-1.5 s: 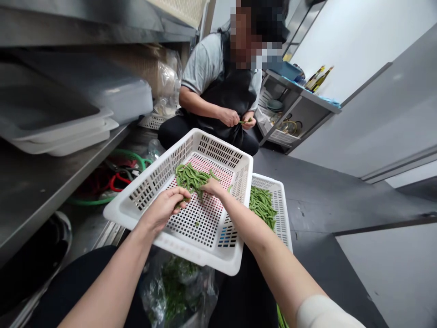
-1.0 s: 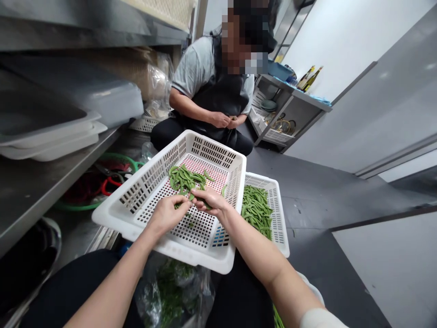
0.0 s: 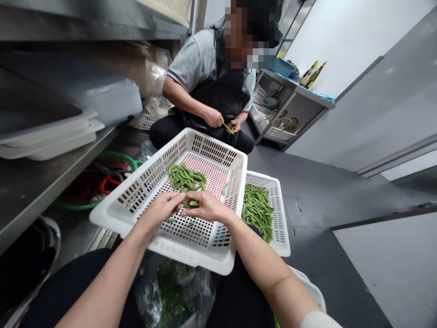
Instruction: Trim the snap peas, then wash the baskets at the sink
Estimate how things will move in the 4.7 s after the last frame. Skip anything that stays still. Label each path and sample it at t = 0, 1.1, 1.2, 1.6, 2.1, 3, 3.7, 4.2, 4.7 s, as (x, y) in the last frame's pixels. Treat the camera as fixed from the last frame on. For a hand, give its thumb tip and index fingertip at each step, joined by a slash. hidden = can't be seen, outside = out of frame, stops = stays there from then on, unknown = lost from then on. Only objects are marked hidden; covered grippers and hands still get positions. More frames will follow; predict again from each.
handful of snap peas: (192, 203) (188, 196) (194, 196) (195, 194) (201, 198) (249, 191) hidden hidden hidden
pea ends and strings: hidden hidden hidden hidden (162, 199) (157, 258) hidden hidden hidden
left hand: (188, 195)/(176, 207) (169, 201)/(171, 204) (179, 202)/(178, 210) (190, 204)/(186, 215) (172, 191)/(172, 197) (183, 238)/(175, 258) (182, 320)/(186, 317) (180, 201)/(178, 211) (185, 205)/(181, 211)
right hand: (179, 215)/(189, 209) (180, 194)/(184, 196) (187, 191)/(191, 193) (189, 190)/(193, 194) (192, 196)/(191, 199) (246, 180)/(245, 177) (205, 186)/(207, 187) (186, 202)/(191, 200) (188, 200)/(196, 197)

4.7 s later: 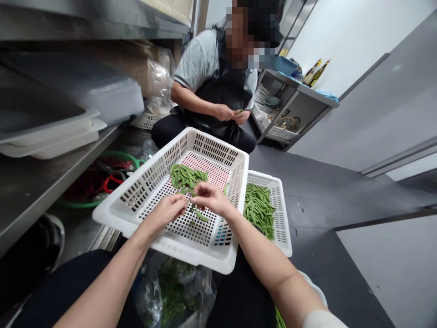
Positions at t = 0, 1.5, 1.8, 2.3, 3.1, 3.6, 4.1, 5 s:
handful of snap peas: (196, 197) (197, 214) (193, 195) (192, 198) (196, 193) (197, 195) (198, 198) (193, 186)
left hand: (186, 204)/(182, 210) (180, 199)/(180, 197) (177, 200)/(177, 208) (189, 206)/(185, 214) (194, 208)/(189, 218) (191, 213)/(185, 220) (172, 194)/(171, 202) (160, 187)/(160, 192)
right hand: (189, 199)/(197, 196) (199, 223)/(199, 217) (193, 199)/(194, 203) (188, 197)/(189, 196) (192, 197)/(193, 187) (193, 205)/(189, 194) (202, 203)/(194, 197) (192, 178)/(192, 178)

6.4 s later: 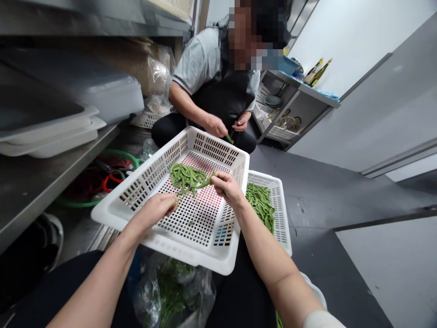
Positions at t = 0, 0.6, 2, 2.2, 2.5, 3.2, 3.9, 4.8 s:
handful of snap peas: (206, 182) (201, 206) (195, 193) (196, 193) (193, 193) (194, 195) hidden (188, 190)
left hand: (175, 203)/(168, 212) (191, 202)/(181, 214) (186, 203)/(183, 211) (188, 203)/(185, 211) (188, 204)/(182, 211) (185, 192)/(173, 204) (156, 186)/(157, 181) (179, 195)/(174, 204)
right hand: (210, 176)/(212, 182) (187, 191)/(193, 207) (192, 185)/(200, 188) (190, 183)/(199, 188) (187, 183)/(193, 191) (178, 200)/(189, 201) unknown

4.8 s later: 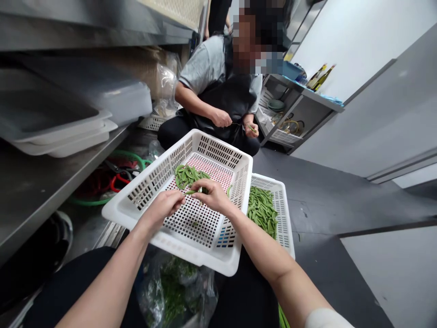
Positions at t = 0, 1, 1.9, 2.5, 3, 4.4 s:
handful of snap peas: (193, 191) (220, 187) (208, 182) (202, 179) (209, 198) (207, 204)
pea ends and strings: hidden hidden (169, 198) (165, 197) (180, 200) (183, 191)
left hand: (185, 196)/(180, 204) (189, 203)/(186, 211) (179, 184)/(174, 195) (173, 188)/(174, 196) (194, 198)/(195, 203) (186, 190)/(180, 201)
right hand: (189, 195)/(190, 193) (212, 173)/(218, 174) unknown

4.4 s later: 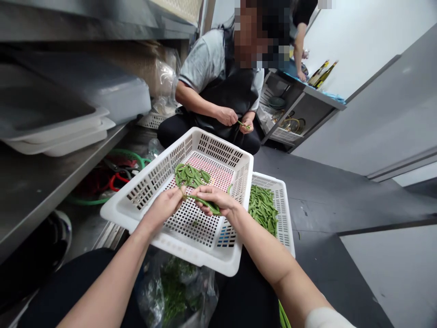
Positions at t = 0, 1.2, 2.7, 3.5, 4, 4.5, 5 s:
handful of snap peas: (207, 204) (231, 194) hidden hidden hidden hidden hidden
handful of snap peas: hidden hidden (195, 200) (195, 197) (204, 190) (206, 213) (205, 176)
pea ends and strings: (183, 191) (187, 215) hidden hidden hidden hidden hidden
left hand: (185, 190)/(179, 201) (198, 202)/(187, 211) (192, 202)/(189, 210) (184, 199)/(180, 206) (178, 194)/(177, 202) (196, 204)/(183, 216) (173, 185)/(172, 196)
right hand: (195, 196)/(193, 197) (231, 178)/(233, 182) (192, 203)/(193, 201) (201, 190)/(205, 188) (209, 184)/(213, 184) (193, 199)/(196, 217) (201, 166)/(201, 168)

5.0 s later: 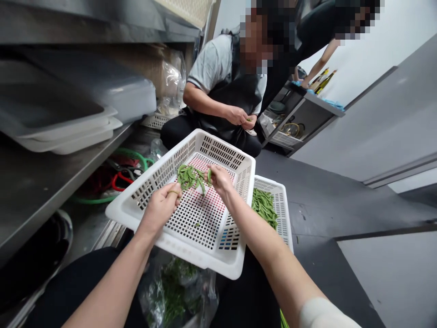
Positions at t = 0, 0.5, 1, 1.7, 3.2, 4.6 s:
handful of snap peas: (210, 178) (202, 187) (202, 196) (208, 200) hidden (209, 205)
pea ends and strings: hidden hidden (190, 205) (174, 192) (184, 205) hidden
left hand: (181, 186)/(179, 197) (180, 194)/(184, 197) (199, 203)/(196, 211) (180, 190)/(179, 195) (191, 202)/(189, 198) (196, 197)/(186, 207)
right hand: (206, 167)/(206, 170) (198, 185)/(202, 184) (199, 187)/(209, 189) (203, 199)/(202, 197) (213, 187)/(217, 187) (206, 203)/(200, 202)

